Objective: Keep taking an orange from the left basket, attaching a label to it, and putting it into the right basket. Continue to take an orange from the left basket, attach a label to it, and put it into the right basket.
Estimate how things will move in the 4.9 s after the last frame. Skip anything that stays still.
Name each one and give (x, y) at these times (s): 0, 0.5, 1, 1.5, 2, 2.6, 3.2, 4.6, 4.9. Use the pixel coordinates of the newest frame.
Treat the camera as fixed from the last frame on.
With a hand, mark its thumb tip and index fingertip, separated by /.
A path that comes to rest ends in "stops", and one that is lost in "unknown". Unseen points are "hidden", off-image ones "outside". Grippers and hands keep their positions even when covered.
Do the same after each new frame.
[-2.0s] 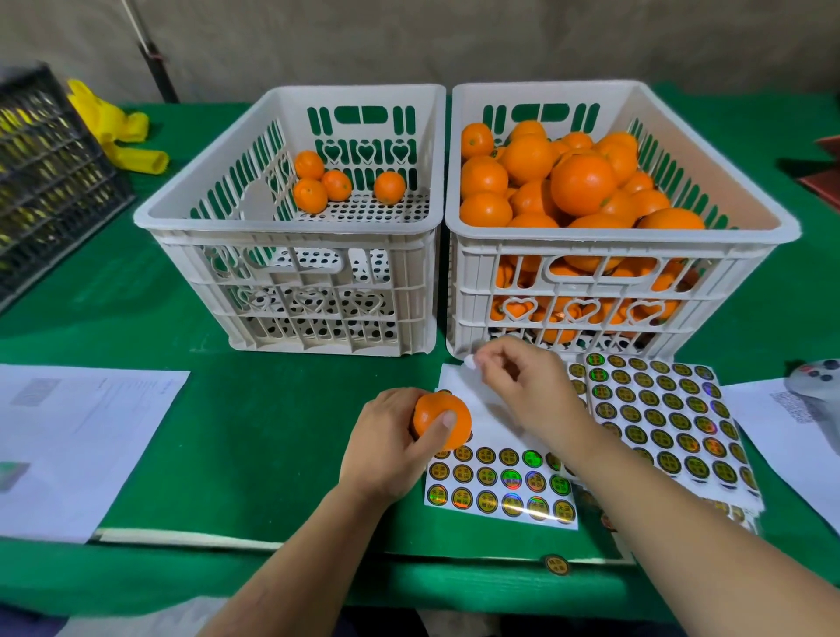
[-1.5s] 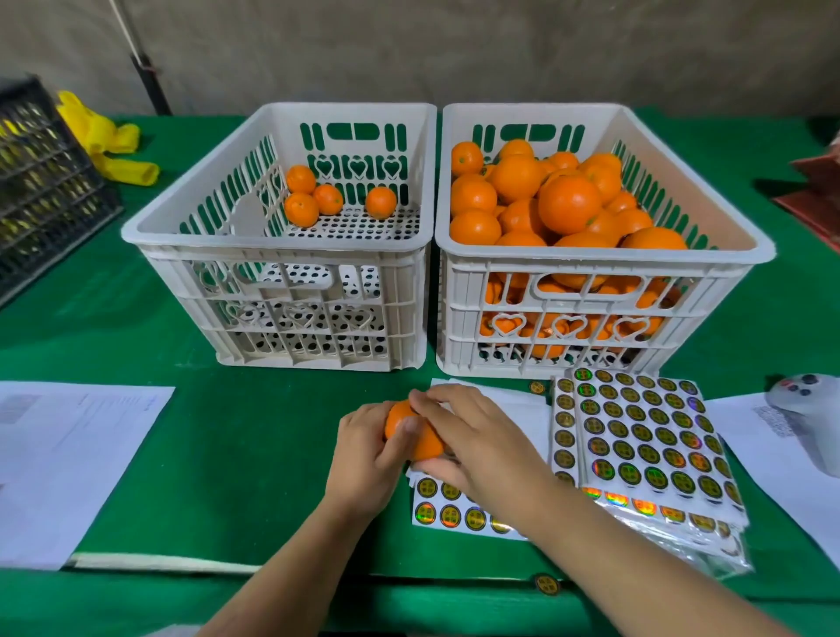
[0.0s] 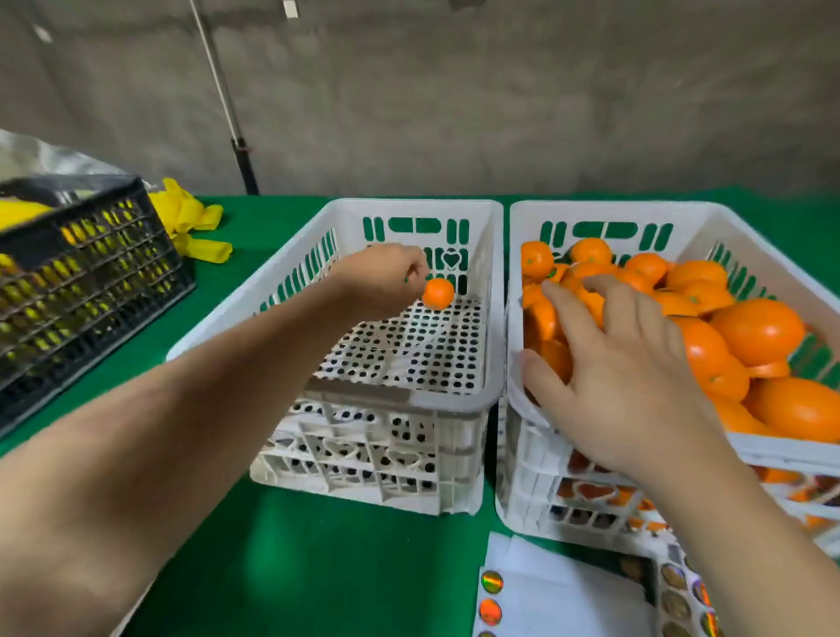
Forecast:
orange: (383, 290) (383, 290) (383, 290) (383, 290) (383, 290) hidden hidden outside outside
white plastic basket: (367, 355) (367, 355) (367, 355) (345, 331) (349, 328) (366, 359) stops
left hand: (414, 272)/(417, 282) (430, 346)/(429, 335) (417, 356)/(418, 356) (416, 473)/(427, 457) (415, 420)/(422, 396) (390, 407)/(366, 400) (398, 410)/(389, 388) outside/(519, 609) outside/(518, 610)
right hand: (531, 350)/(553, 287) (497, 378)/(514, 288) (451, 422)/(450, 391) (460, 559)/(477, 580) (480, 511)/(469, 504) (441, 413)/(447, 368) (451, 411)/(441, 350) (512, 576)/(508, 586) (500, 584)/(487, 555)

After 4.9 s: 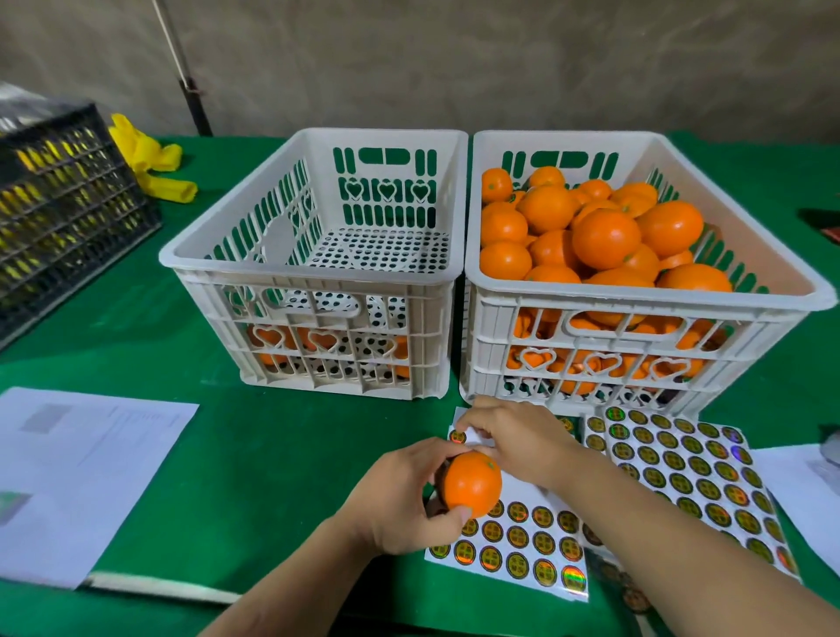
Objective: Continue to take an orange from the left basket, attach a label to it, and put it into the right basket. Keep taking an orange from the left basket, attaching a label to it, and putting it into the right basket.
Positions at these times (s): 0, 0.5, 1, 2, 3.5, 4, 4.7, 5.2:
orange: (470, 483) (470, 482) (471, 483) (657, 221) (688, 276) stops
orange: (402, 356) (402, 356) (402, 356) (402, 356) (402, 356) (402, 356) (424, 231) (441, 410)
left hand: (466, 514)/(475, 450) (468, 512)/(472, 452) (472, 507)/(465, 468) (466, 455)/(473, 436) unknown
right hand: (462, 442)/(452, 425) (460, 437)/(459, 439) (479, 473)/(468, 453) (634, 257)/(696, 166) (525, 242)/(543, 210) (525, 246)/(542, 221) (525, 244)/(540, 220) (487, 464)/(486, 434)

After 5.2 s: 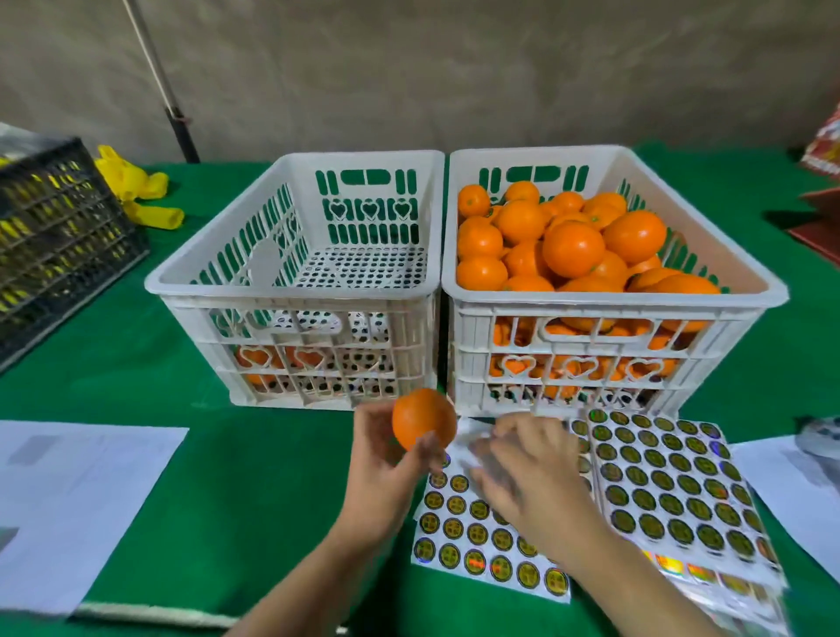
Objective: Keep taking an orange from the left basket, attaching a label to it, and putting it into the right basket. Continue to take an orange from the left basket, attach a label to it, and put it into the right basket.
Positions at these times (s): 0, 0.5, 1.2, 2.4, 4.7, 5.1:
orange: (424, 420) (434, 431) (435, 428) (430, 425) (552, 196) (552, 196)
orange: (307, 357) (307, 357) (307, 357) (307, 357) (307, 357) (368, 242)
left hand: (439, 436)/(409, 411) (448, 439)/(419, 428) stops
right hand: (472, 472)/(471, 442) (450, 503)/(456, 471) (452, 477)/(451, 479) (450, 481)/(456, 472) (534, 249)/(572, 196) (536, 242)/(569, 196)

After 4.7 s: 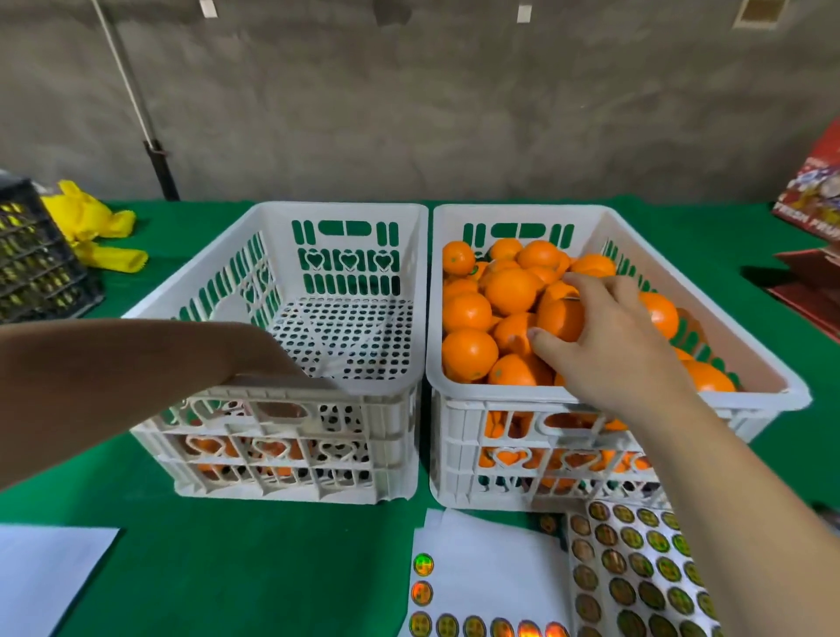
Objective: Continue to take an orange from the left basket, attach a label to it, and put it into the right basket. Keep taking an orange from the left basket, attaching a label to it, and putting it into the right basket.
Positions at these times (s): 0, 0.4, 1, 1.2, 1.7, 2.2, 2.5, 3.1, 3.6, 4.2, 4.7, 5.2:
orange: (276, 453) (343, 312) (424, 525) (420, 525) (427, 528) (427, 528) (426, 527) (426, 532) (425, 538) (639, 285) (606, 304) (606, 304)
round holographic sticker: hidden hidden hidden hidden hidden hidden (454, 627) (423, 525) (418, 544) (520, 402) (596, 298) (596, 298)
right hand: (529, 328)/(567, 269) (531, 322)/(564, 270) (495, 498)/(506, 446) (433, 623)/(442, 566) outside/(439, 622) outside/(463, 618) outside/(465, 610) (429, 524)/(434, 527) (414, 537)/(407, 508) (616, 268)/(626, 252) (554, 296)/(582, 249) (472, 331)/(494, 289)

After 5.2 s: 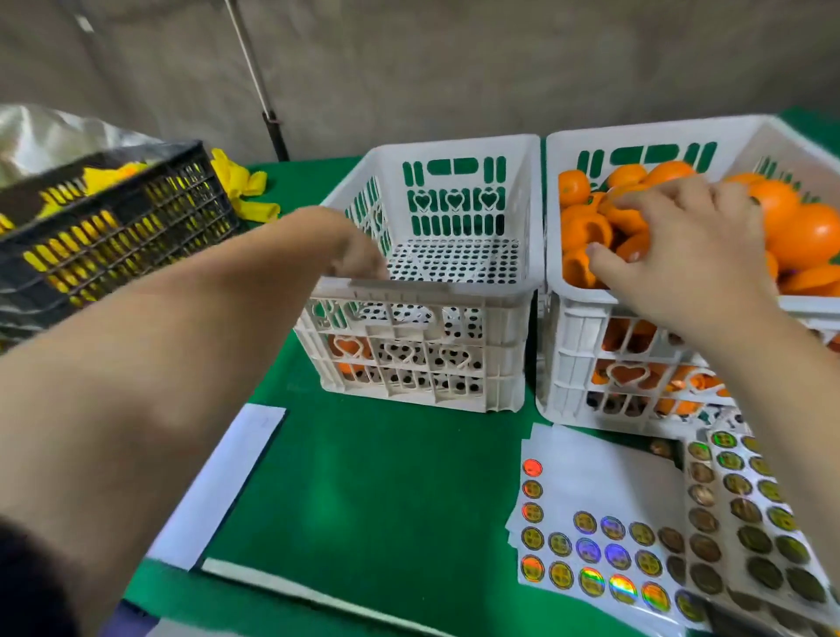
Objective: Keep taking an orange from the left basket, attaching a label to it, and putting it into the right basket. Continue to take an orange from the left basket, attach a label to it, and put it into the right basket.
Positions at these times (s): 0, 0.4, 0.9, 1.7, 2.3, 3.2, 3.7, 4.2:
orange: (350, 353) (350, 353) (410, 288) (553, 428) (564, 435) (598, 395) (700, 125) (682, 178)
round holographic sticker: hidden hidden (589, 517) (590, 530) (593, 426) (663, 222) (704, 101) (687, 174)
left hand: (378, 285)/(372, 282) (357, 310)/(345, 310) (402, 301)/(411, 292) (571, 448)/(541, 402) (579, 467)/(557, 407) (591, 461)/(555, 403) (584, 466)/(594, 449) (590, 482)/(606, 468)
right hand: (596, 241)/(621, 200) (597, 236)/(623, 203) (601, 235)/(622, 207) (566, 535)/(561, 501) (596, 419)/(600, 426) (592, 396)/(597, 351) (714, 75)/(716, 94) (708, 155)/(700, 140)

